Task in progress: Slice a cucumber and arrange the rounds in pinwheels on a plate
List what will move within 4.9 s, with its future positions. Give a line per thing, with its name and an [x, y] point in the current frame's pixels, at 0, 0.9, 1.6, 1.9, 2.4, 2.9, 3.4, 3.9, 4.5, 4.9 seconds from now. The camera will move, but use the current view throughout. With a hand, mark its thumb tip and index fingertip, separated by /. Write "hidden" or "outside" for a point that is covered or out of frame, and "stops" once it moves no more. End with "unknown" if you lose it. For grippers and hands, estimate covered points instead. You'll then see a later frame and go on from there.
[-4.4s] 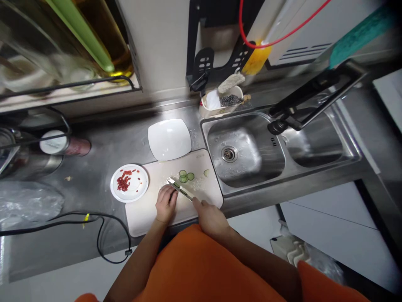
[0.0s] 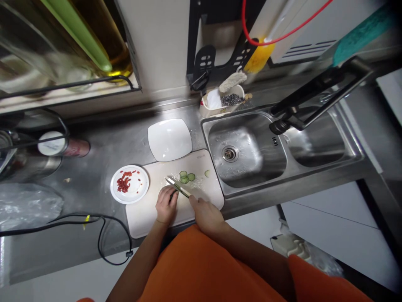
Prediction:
kitchen knife: [180, 189] [174, 181] [183, 191] [183, 191] [182, 190] [181, 189] [179, 188] [177, 187] [173, 182] [177, 182]
dark green cucumber piece: [172, 195] [173, 194] [172, 195] [172, 196] [171, 196] [171, 197] [171, 196] [171, 196] [171, 196] [163, 199]
left hand: [176, 193]/[176, 189] [176, 193]/[177, 189] [176, 194]/[176, 189] [176, 193]/[176, 190] [176, 193]/[176, 189] [175, 193]/[176, 189] [176, 193]/[176, 189] [176, 193]/[176, 189] [175, 193]/[176, 189] [166, 198]/[164, 192]
right hand: [198, 206]/[192, 200] [191, 196]/[185, 193] [202, 209]/[195, 202] [202, 210]/[195, 204] [201, 208]/[194, 203] [200, 210]/[192, 201] [198, 205]/[190, 200] [194, 201]/[188, 198] [188, 195]/[183, 193] [192, 195]/[185, 190]

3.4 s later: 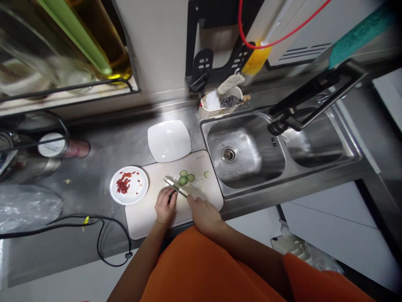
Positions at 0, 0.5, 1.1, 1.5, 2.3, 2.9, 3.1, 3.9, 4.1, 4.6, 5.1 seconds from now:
kitchen knife: [178, 189] [176, 188] [172, 183] [177, 182] [181, 189] [184, 194] [188, 197] [184, 198] [181, 201] stops
dark green cucumber piece: [170, 197] [171, 197] [170, 196] [162, 199] [135, 217] stops
left hand: [175, 193]/[175, 190] [175, 193]/[175, 190] [174, 194]/[175, 190] [165, 199]/[163, 193] [144, 214]/[134, 206] [182, 206]/[185, 201] [166, 195]/[166, 192] [166, 195]/[165, 188] stops
right hand: [197, 205]/[190, 200] [193, 201]/[187, 198] [187, 196]/[182, 194] [191, 195]/[185, 191] unknown

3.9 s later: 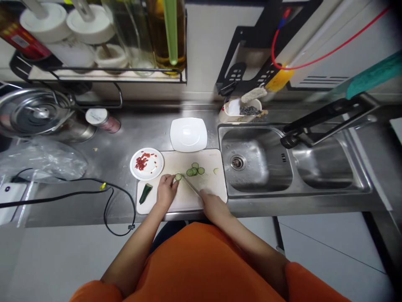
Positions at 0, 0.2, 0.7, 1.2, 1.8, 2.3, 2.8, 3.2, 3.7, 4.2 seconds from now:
kitchen knife: [193, 187] [191, 188] [190, 188] [190, 187] [189, 188] [197, 193] [199, 190] [200, 190] [203, 190] [203, 190]
round cucumber slice: [178, 177] [179, 177] [179, 176] [179, 176] [179, 176] [179, 176] [174, 174] [170, 175] stops
left hand: [177, 181]/[177, 175] [176, 180]/[178, 174] [177, 180]/[177, 174] [177, 180]/[177, 174] [178, 179]/[177, 174] [178, 179]/[177, 175] [171, 175]/[172, 175] [169, 175]/[170, 172] [187, 175]/[189, 169] [180, 177]/[183, 175]
right hand: [206, 201]/[200, 197] [206, 202]/[198, 198] [205, 200]/[198, 198] [204, 199]/[197, 197] [202, 201]/[195, 197] [213, 209]/[205, 204] [216, 206]/[207, 201] [217, 206]/[208, 202] [220, 207]/[212, 202] [220, 207]/[212, 202]

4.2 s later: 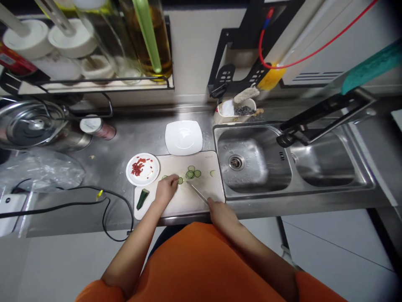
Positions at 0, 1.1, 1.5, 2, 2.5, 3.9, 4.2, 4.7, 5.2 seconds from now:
kitchen knife: [199, 193] [190, 191] [189, 190] [196, 197] [195, 195] [197, 193] [194, 191] [190, 189] [189, 189]
round cucumber slice: [180, 180] [180, 180] [180, 180] [179, 180] [165, 179] stops
left hand: [176, 180]/[179, 179] [178, 183]/[179, 178] [178, 183]/[179, 178] [175, 181]/[176, 181] [162, 181]/[163, 179] [177, 181]/[178, 176] stops
right hand: [216, 210]/[209, 205] [203, 206]/[196, 197] [202, 206]/[196, 198] [212, 214]/[203, 206] [214, 214]/[204, 204] [216, 212]/[207, 203] [209, 207]/[201, 200] [204, 204]/[197, 198] [203, 203]/[196, 197]

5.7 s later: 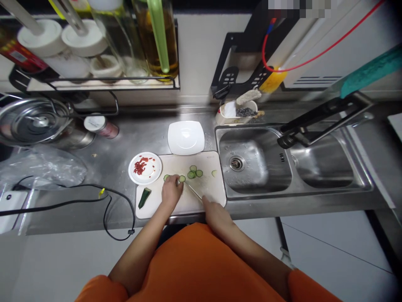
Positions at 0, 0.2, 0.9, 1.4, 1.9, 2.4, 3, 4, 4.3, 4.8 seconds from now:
round cucumber slice: [182, 179] [183, 179] [168, 178] [167, 178] [167, 178] [167, 178] [167, 178] [167, 178] [167, 178] hidden
round cucumber slice: hidden hidden [190, 175] [191, 175] [191, 174] [182, 178] [181, 178] [182, 178] [182, 178] [168, 178]
left hand: [180, 182]/[180, 178] [181, 181]/[182, 180] [165, 181]/[166, 178] [188, 178]/[188, 177] [187, 177]/[188, 174] [178, 180]/[180, 174] [179, 182]/[180, 177] [179, 182]/[180, 177] [179, 180]/[179, 179] [164, 182]/[165, 179]
right hand: [211, 208]/[203, 201] [216, 212]/[207, 205] [219, 213]/[208, 204] [221, 214]/[211, 207] [222, 215]/[211, 207] [221, 215]/[211, 207] [206, 204]/[199, 197] [206, 207]/[199, 200] [216, 213]/[207, 207] [218, 214]/[209, 206]

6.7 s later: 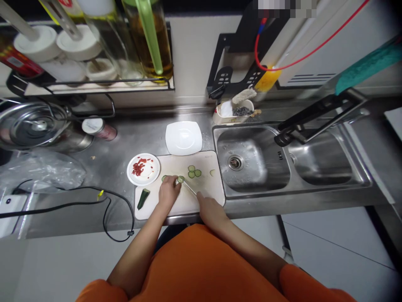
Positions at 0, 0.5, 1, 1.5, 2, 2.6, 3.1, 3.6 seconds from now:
kitchen knife: [191, 189] [190, 188] [196, 195] [199, 196] [200, 197] [200, 196] [199, 196] [192, 190]
round cucumber slice: [181, 179] [181, 179] [182, 179] [166, 179] stops
round cucumber slice: [192, 168] [192, 168] [192, 168] [192, 168] [192, 168] [193, 170] [181, 179] [181, 179]
left hand: [178, 183]/[178, 177] [178, 183]/[179, 177] [179, 182]/[179, 181] [162, 180]/[162, 179] [183, 173]/[182, 169] [190, 171]/[190, 170] [176, 181]/[178, 179] [178, 184]/[179, 177]
right hand: [205, 204]/[198, 198] [204, 204]/[197, 198] [212, 211]/[204, 205] [219, 214]/[209, 208] [218, 213]/[209, 208] [218, 212]/[209, 206] [216, 211]/[208, 205] [205, 204]/[199, 198]

